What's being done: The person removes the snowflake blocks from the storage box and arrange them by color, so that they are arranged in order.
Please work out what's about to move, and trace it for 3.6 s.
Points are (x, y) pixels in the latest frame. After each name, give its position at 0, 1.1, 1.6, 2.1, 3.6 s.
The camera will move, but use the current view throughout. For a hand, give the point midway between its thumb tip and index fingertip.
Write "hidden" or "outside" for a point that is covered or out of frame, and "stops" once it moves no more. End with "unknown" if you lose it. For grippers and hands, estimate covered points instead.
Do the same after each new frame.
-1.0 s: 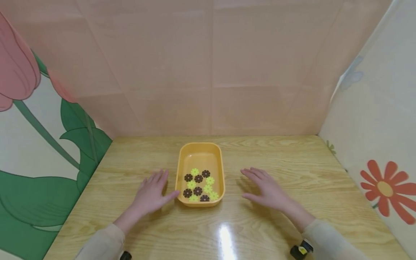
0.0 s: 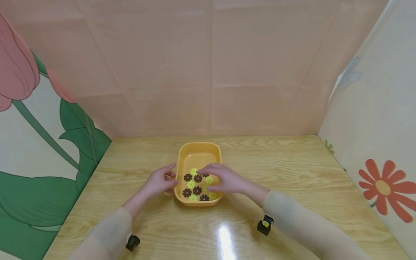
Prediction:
brown snowflake block: (187, 193) (187, 193) (186, 193) (187, 192) (211, 165)
right hand: (209, 181) (196, 191) (193, 192) (193, 193) (216, 166)

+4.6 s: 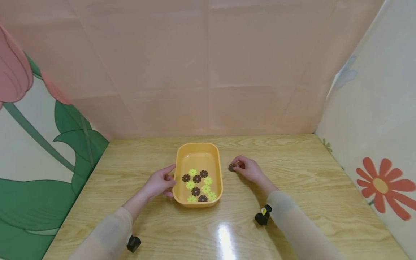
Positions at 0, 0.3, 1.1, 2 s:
right hand: (241, 166) (241, 166) (241, 162) (201, 181)

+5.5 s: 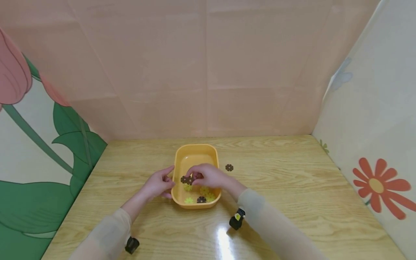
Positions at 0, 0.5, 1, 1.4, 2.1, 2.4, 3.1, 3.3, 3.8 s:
brown snowflake block: (190, 181) (219, 167) (239, 167) (241, 168) (239, 168) (239, 167) (238, 168) (238, 168) hidden
right hand: (197, 181) (227, 168) (246, 168) (248, 168) (247, 168) (246, 168) (250, 164) (247, 163) (226, 168)

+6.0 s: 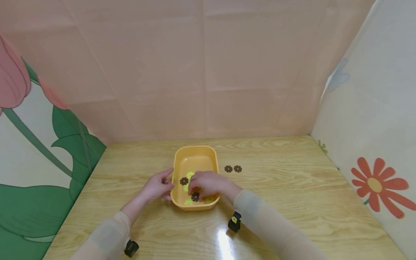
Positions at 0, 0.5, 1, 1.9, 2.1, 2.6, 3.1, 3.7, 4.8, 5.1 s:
brown snowflake block: (196, 196) (196, 197) (195, 197) (189, 190) (191, 184) (224, 172) (249, 171) stops
right hand: (202, 198) (202, 198) (203, 198) (197, 189) (200, 183) (234, 170) (258, 169) (258, 167) stops

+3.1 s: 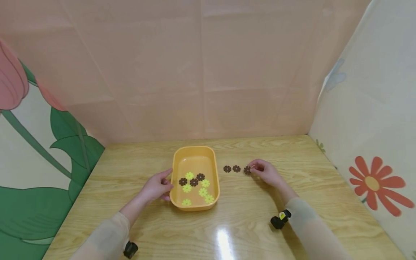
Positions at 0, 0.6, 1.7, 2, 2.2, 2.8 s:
right hand: (257, 168) (256, 167) (257, 165) (255, 165) (246, 165) (209, 172)

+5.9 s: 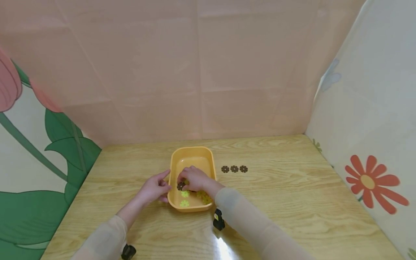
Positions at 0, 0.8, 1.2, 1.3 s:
brown snowflake block: (181, 186) (180, 184) (180, 178) (181, 176)
right hand: (188, 187) (187, 185) (186, 179) (187, 178)

